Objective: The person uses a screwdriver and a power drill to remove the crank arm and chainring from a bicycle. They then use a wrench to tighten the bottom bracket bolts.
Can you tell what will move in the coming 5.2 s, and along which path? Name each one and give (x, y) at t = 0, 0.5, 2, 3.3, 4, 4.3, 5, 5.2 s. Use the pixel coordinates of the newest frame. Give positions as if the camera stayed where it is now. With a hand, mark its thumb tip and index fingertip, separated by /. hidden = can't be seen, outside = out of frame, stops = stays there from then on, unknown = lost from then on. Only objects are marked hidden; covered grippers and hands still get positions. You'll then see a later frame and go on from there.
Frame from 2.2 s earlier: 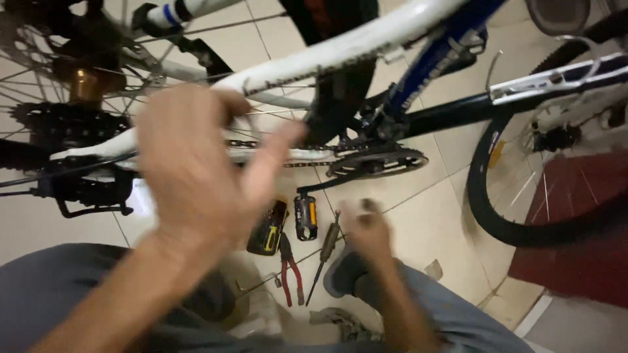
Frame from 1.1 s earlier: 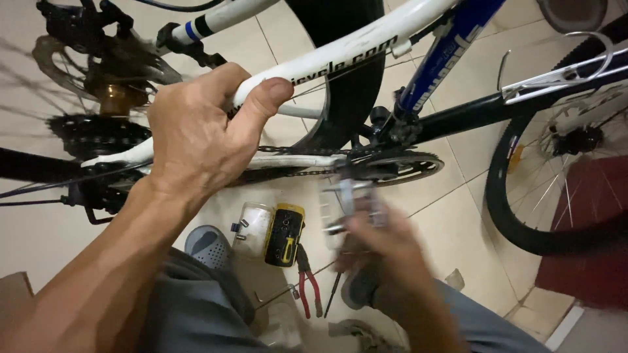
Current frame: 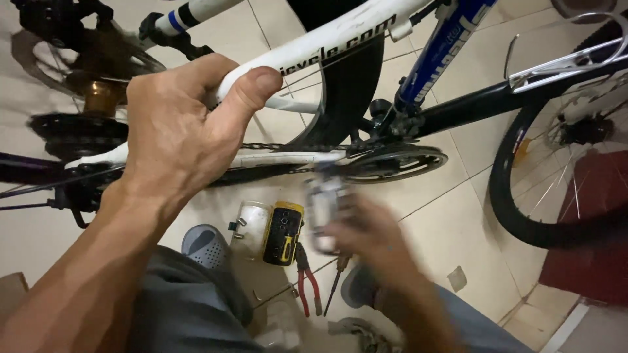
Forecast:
white, blue and black bicycle: (404, 116) (400, 119) (401, 122) (402, 125) (429, 140) (433, 135) (423, 124) (415, 123)
black pedal with crank arm: (329, 208) (418, 209) (331, 223) (331, 223) (331, 223) (331, 223) (332, 222) (323, 217)
left hand: (272, 72)/(250, 112) (274, 73)/(251, 117) (269, 74)/(241, 116) (273, 64)/(243, 105) (294, 64)/(263, 51) (321, 56)/(278, 85) (426, 164)/(377, 137) (431, 147)/(385, 125)
right hand: (329, 223)/(331, 216) (411, 212)/(419, 215) (400, 130)/(418, 112) (392, 135)/(418, 84) (397, 139)/(427, 87) (395, 139)/(424, 87) (326, 217)/(339, 212) (313, 225)/(326, 216)

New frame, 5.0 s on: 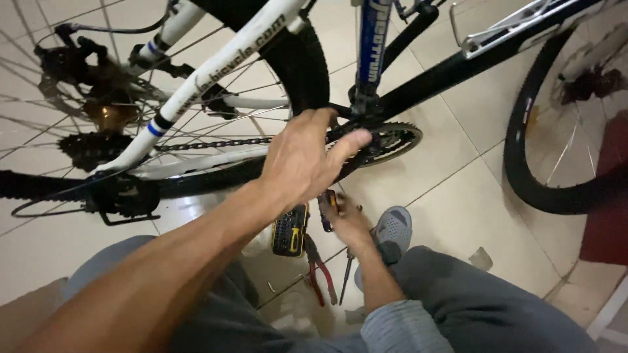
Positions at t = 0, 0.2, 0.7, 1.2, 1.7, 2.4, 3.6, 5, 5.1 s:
white, blue and black bicycle: (365, 102) (367, 103) (370, 100) (374, 98) (374, 100) (373, 97) (382, 90) (364, 96) (363, 98)
black pedal with crank arm: (329, 209) (322, 206) (319, 205) (320, 205) (321, 205) (292, 204) (328, 184) (310, 190) (311, 190)
left hand: (366, 135)/(334, 120) (380, 122)/(347, 110) (391, 103)/(353, 89) (395, 94)/(352, 76) (394, 95)/(355, 76) (401, 92)/(360, 99) (405, 74)/(355, 90) (330, 165)/(312, 180) (330, 164)/(315, 178)
right hand: (318, 203)/(335, 199) (311, 213)/(326, 205) (313, 214)/(319, 210) (315, 211)/(327, 204) (319, 210)/(328, 204) (288, 211)/(295, 209) (325, 185)/(327, 180) (363, 106)/(379, 54) (364, 102)/(381, 49)

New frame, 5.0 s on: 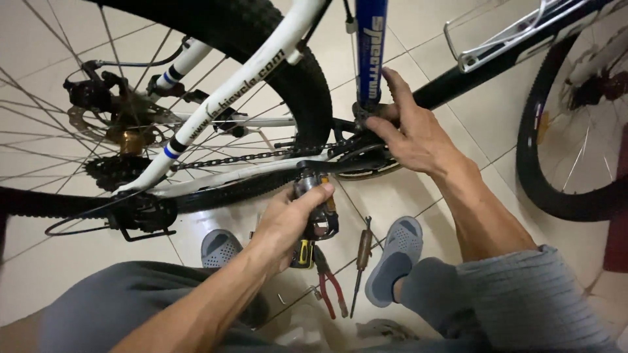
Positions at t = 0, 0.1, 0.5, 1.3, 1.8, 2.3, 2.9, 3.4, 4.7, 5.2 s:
black pedal with crank arm: (318, 206) (319, 206) (319, 206) (356, 193) (399, 179) (437, 178) (401, 182) stops
left hand: (335, 183)/(319, 196) (336, 182)/(322, 195) (332, 183)/(320, 198) (363, 166)/(366, 184) (388, 157)/(410, 174) (439, 188)/(447, 154) (359, 144)/(360, 149) (377, 134)/(365, 132) (376, 129)/(373, 135) (375, 128)/(373, 135)
right hand: (367, 124)/(380, 74) (368, 120)/(382, 69) (366, 122)/(378, 78) (372, 119)/(378, 85) (373, 123)/(375, 88) (376, 126)/(374, 103) (377, 126)/(372, 93) (379, 129)/(378, 89) (389, 123)/(393, 100) (389, 124)/(390, 100)

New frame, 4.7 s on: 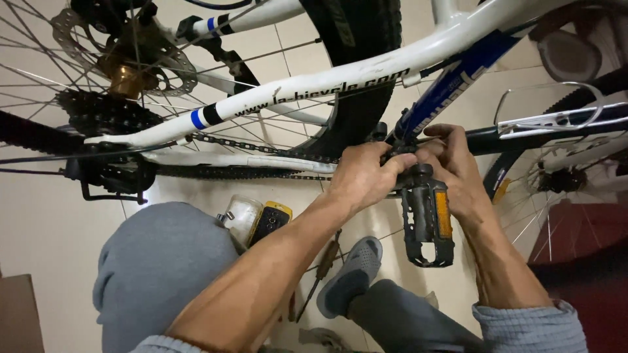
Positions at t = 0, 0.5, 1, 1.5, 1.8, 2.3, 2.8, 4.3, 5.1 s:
black pedal with crank arm: (428, 220) (428, 220) (428, 220) (428, 220) (428, 220) (428, 220) (433, 221) (470, 227) (366, 225)
left hand: (415, 158)/(398, 160) (414, 157)/(398, 159) (414, 155)/(399, 162) (414, 155)/(399, 161) (413, 155)/(398, 162) (415, 150)/(398, 165) (417, 151)/(395, 169) (413, 152)/(389, 171) (412, 150)/(387, 162)
right hand: (420, 154)/(426, 132) (420, 156)/(424, 132) (420, 155)/(426, 135) (420, 157)/(422, 141) (422, 153)/(424, 138) (451, 148)/(443, 146) (428, 216)/(435, 181) (463, 230)/(476, 212) (361, 237)/(368, 219)

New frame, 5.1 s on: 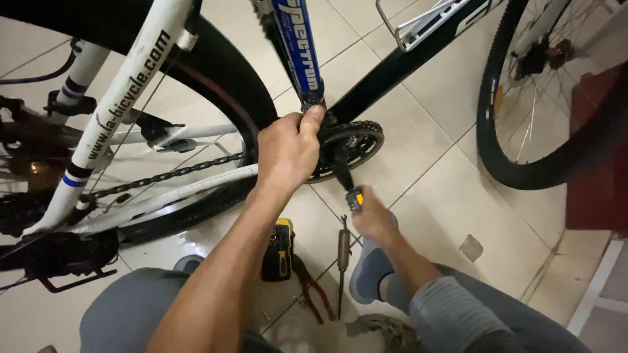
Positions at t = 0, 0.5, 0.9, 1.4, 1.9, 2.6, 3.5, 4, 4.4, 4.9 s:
black pedal with crank arm: (355, 200) (296, 219) (274, 226) (272, 227) (272, 225) (271, 225) (300, 219) (331, 211) (344, 208) (335, 212)
left hand: (319, 109)/(315, 131) (319, 108)/(316, 137) (318, 108)/(316, 136) (319, 108)/(316, 134) (320, 109)/(317, 136) (321, 107)/(318, 134) (322, 111)/(316, 136) (323, 112)/(315, 137) (284, 126)/(281, 129) (117, 143)/(112, 148)
right hand: (356, 213)/(356, 192) (290, 232)/(296, 213) (255, 228)/(263, 209) (251, 235)/(256, 204) (252, 237)/(255, 206) (249, 230)/(260, 210) (301, 232)/(306, 207) (333, 222)/(336, 209) (346, 217)/(346, 209) (336, 224)/(337, 215)

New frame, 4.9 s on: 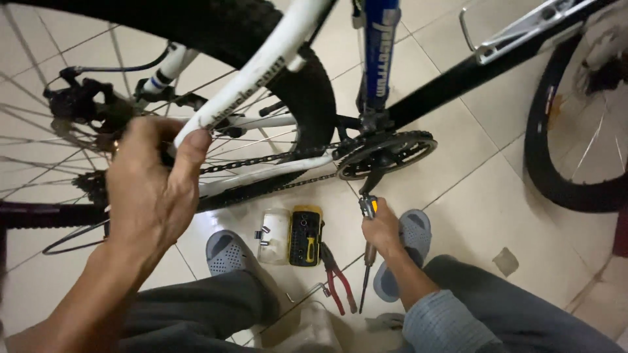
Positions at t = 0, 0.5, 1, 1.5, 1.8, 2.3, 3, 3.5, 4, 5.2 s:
white, blue and black bicycle: (375, 120) (362, 123) (352, 126) (352, 124) (354, 125) (351, 128) (348, 128) (349, 117) (345, 116) (345, 125)
black pedal with crank arm: (369, 207) (361, 214) (323, 220) (306, 215) (400, 182) (509, 173) (404, 200) (404, 200) (354, 217) (500, 178)
left hand: (199, 134)/(188, 135) (203, 128)/(202, 152) (206, 129)/(205, 145) (208, 123)/(208, 142) (205, 125)/(206, 137) (206, 129)/(206, 138) (207, 130)/(210, 137) (207, 142)/(203, 131) (208, 141)/(205, 133) (211, 137)/(209, 137)
right hand: (369, 218)/(371, 210) (358, 222)/(360, 211) (316, 232)/(321, 213) (299, 231)/(301, 206) (402, 194)/(395, 168) (500, 182)/(521, 147) (397, 210)/(410, 192) (396, 208)/(409, 193) (347, 224)/(353, 208) (488, 191)/(508, 152)

